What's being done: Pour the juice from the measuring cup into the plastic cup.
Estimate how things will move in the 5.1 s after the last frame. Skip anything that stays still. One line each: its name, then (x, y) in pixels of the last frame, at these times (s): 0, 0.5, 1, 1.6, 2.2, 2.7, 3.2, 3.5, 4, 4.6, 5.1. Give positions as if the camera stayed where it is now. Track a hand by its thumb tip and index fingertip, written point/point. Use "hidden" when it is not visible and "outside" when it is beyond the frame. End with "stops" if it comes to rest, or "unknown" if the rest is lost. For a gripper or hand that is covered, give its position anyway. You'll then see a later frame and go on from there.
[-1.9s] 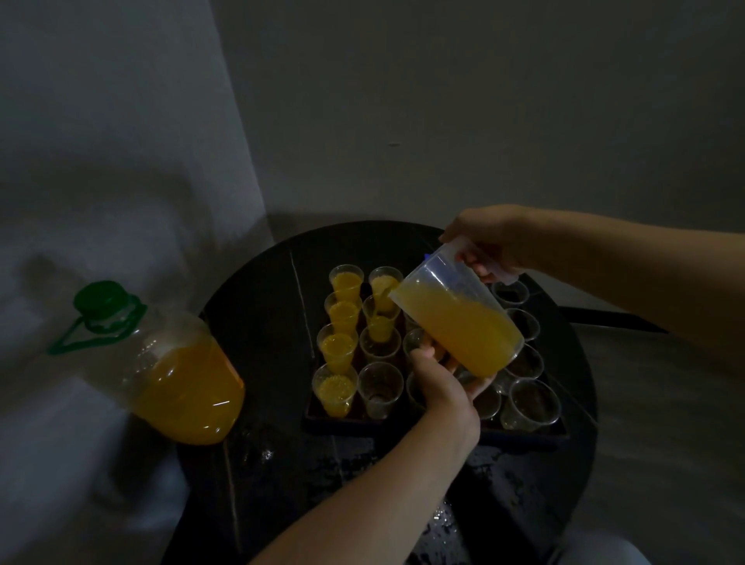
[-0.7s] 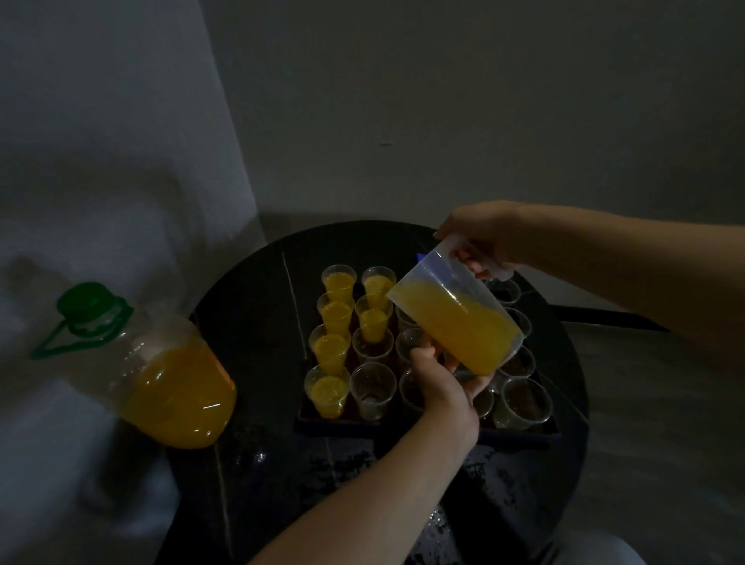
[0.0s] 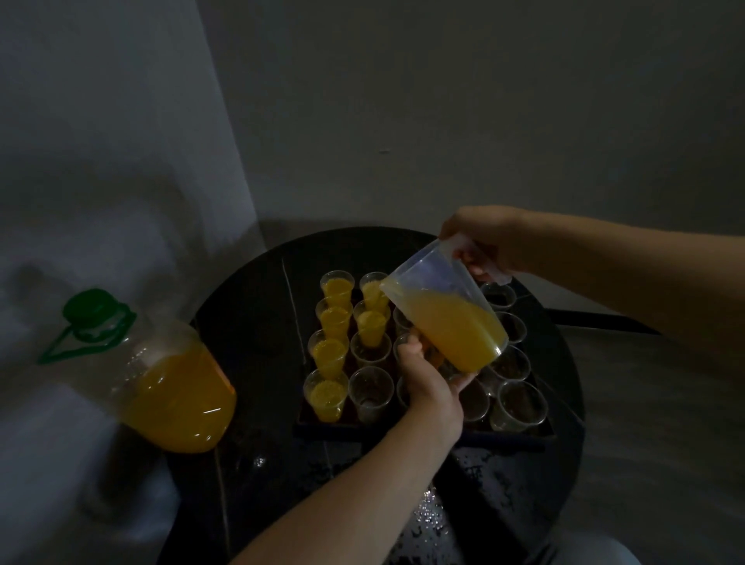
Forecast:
clear plastic measuring jug: (445, 305) (446, 317) (447, 341) (443, 354) (450, 355) (450, 353) (456, 355) (455, 354) (458, 354) (457, 351) (459, 347)
left hand: (414, 335)/(427, 319) (409, 347)/(427, 326) (412, 374)/(429, 351) (412, 386)/(427, 365) (418, 386)/(435, 365) (420, 383)/(438, 363) (426, 383)/(442, 364) stops
right hand: (442, 239)/(447, 251) (450, 249)/(451, 259) (450, 269)/(452, 283) (429, 280)/(435, 300) (430, 280)/(441, 298) (431, 278)/(444, 296) (435, 283)/(449, 300) (433, 282)/(447, 299) (435, 282)/(448, 299) (434, 279)/(449, 297) (433, 275)/(450, 291)

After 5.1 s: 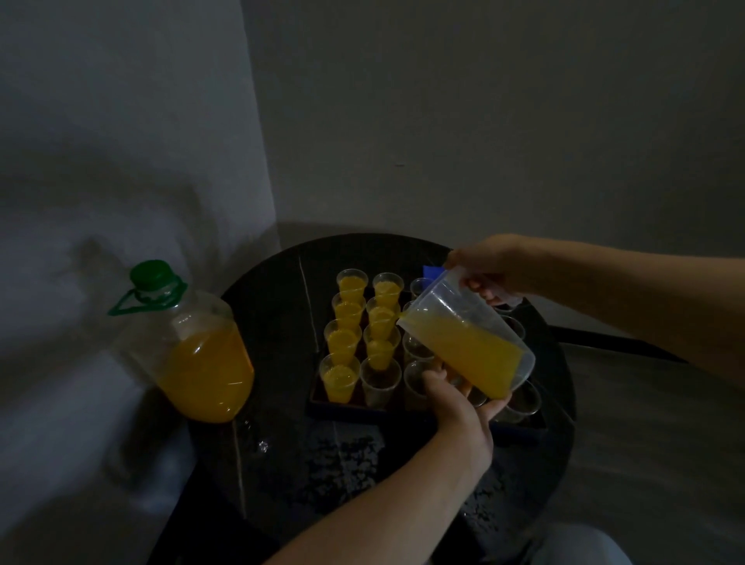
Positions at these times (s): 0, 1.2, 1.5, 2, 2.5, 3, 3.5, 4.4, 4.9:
clear plastic measuring jug: (466, 334) (461, 338) (460, 338) (460, 333) (454, 360) (451, 400) (455, 403) (457, 394) (460, 395)
left hand: (436, 364)/(450, 347) (431, 366)/(447, 348) (432, 365)/(448, 348) (428, 361)/(445, 342) (419, 380)/(442, 364) (412, 428)/(432, 402) (418, 430)/(440, 406) (426, 425)/(438, 398) (425, 425)/(438, 398)
right hand: (447, 269)/(461, 283) (441, 272)/(453, 288) (442, 271)/(455, 287) (450, 267)/(457, 281) (450, 285)/(459, 305) (443, 327)/(456, 345) (441, 333)/(454, 349) (434, 327)/(448, 341) (433, 324)/(446, 340)

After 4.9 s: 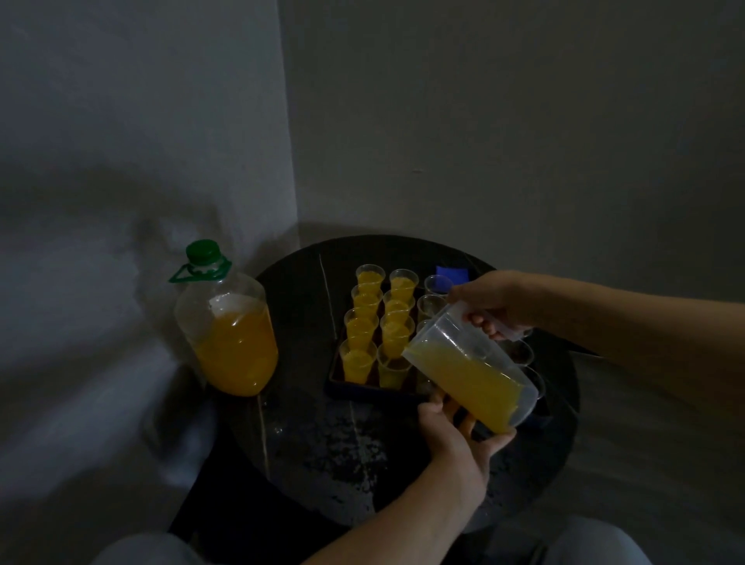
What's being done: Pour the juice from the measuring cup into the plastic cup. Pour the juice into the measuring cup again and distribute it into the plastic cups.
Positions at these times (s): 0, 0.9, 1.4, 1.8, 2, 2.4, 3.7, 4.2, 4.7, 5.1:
clear plastic measuring jug: (470, 368) (474, 364) (477, 362) (479, 361) (483, 360) (482, 360) (439, 316) (352, 253) (305, 248) (291, 273)
left hand: (438, 395)/(449, 373) (436, 391)/(455, 373) (443, 391)/(462, 372) (444, 390)/(462, 372) (445, 391)/(463, 372) (450, 389)/(466, 372) (402, 347)/(419, 324) (329, 282)/(325, 258) (310, 294)/(279, 259) (303, 310)/(260, 274)
right hand: (448, 305)/(459, 318) (450, 299)/(463, 315) (451, 300)/(465, 314) (451, 294)/(468, 310) (454, 297)/(470, 310) (453, 295)/(468, 310) (461, 246)/(461, 266) (391, 189)/(390, 210) (328, 206)/(331, 219) (313, 240)/(310, 244)

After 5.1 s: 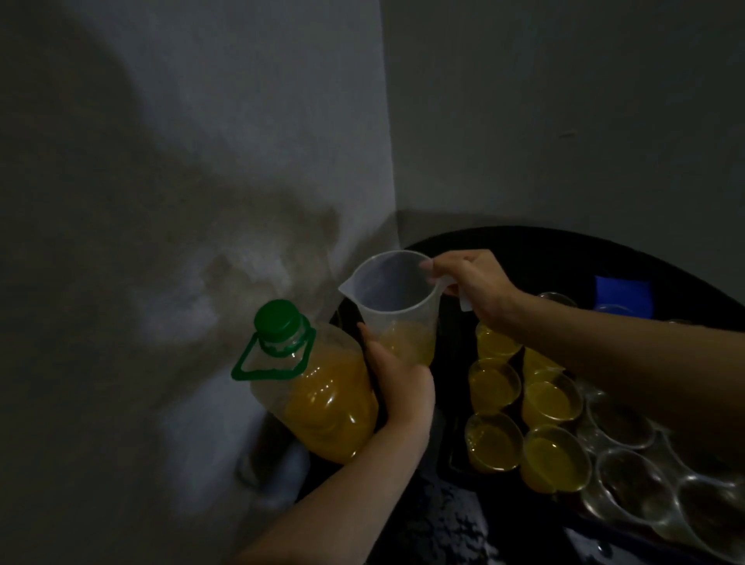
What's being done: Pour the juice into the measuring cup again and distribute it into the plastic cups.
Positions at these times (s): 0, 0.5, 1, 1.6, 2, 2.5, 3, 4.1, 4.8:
clear plastic measuring jug: (397, 310) (398, 330) (404, 334) (396, 373) stops
large plastic juice bottle: (317, 387) (317, 387) (317, 387) (317, 387) (323, 387) (334, 384) (341, 386) (331, 389) (325, 378)
green bottle cap: (278, 322) (278, 322) (278, 322) (278, 322) (278, 322) (285, 312) (283, 318) (277, 313) (330, 312)
left hand: (415, 367)/(359, 314) (424, 387)/(369, 339) (423, 386)/(360, 350) (424, 449)/(399, 399) (352, 470)/(306, 444) (335, 406)/(284, 367) (355, 428)/(280, 381) (351, 435)/(276, 380) (346, 432)/(276, 381)
right hand: (429, 267)/(423, 272) (425, 294)/(418, 288) (439, 300)/(428, 282) (410, 278)/(419, 208) (294, 336)/(291, 274) (258, 328)/(284, 298) (268, 334)/(280, 311) (244, 320)/(286, 283) (306, 324)/(337, 285)

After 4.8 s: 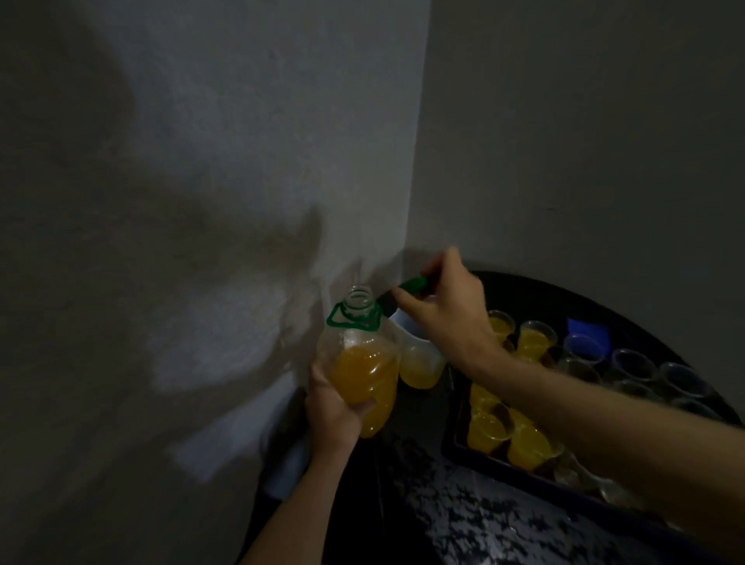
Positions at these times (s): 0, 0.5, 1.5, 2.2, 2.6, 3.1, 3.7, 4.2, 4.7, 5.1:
large plastic juice bottle: (360, 363) (355, 361) (351, 361) (367, 348) (355, 351) (353, 353) (353, 356) (350, 361) stops
green bottle cap: (414, 285) (417, 467) (411, 476) stops
left hand: (380, 403)/(324, 358) (379, 399)/(313, 359) (396, 383)/(341, 356) (381, 388)/(337, 347) (362, 376)/(323, 323) (368, 379)/(336, 317) (364, 378)/(342, 318) stops
right hand: (395, 293)/(418, 270) (408, 482)/(423, 431) (357, 340)/(356, 308) (405, 272)/(402, 265) (424, 261)/(422, 250) (432, 277)/(430, 269) (442, 291)/(435, 281) (443, 300)/(436, 291) (442, 302)/(438, 295) (440, 303)/(436, 297)

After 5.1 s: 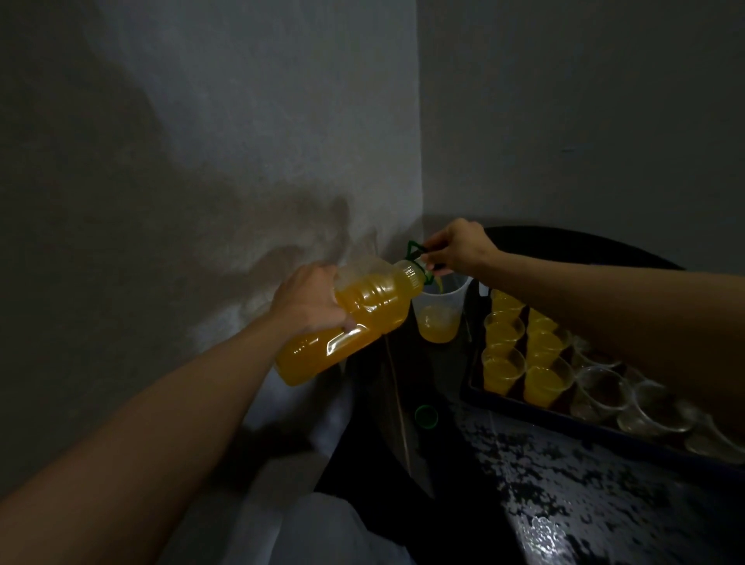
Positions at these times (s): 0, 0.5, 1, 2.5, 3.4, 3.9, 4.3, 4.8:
large plastic juice bottle: (352, 317) (351, 315) (347, 315) (341, 313) (338, 310) stops
left hand: (358, 329)/(340, 281) (357, 329)/(340, 278) (352, 329)/(337, 279) (347, 328)/(331, 275) (347, 327)/(330, 273) (345, 325)/(329, 273) (343, 322)/(328, 267) (344, 319)/(329, 262)

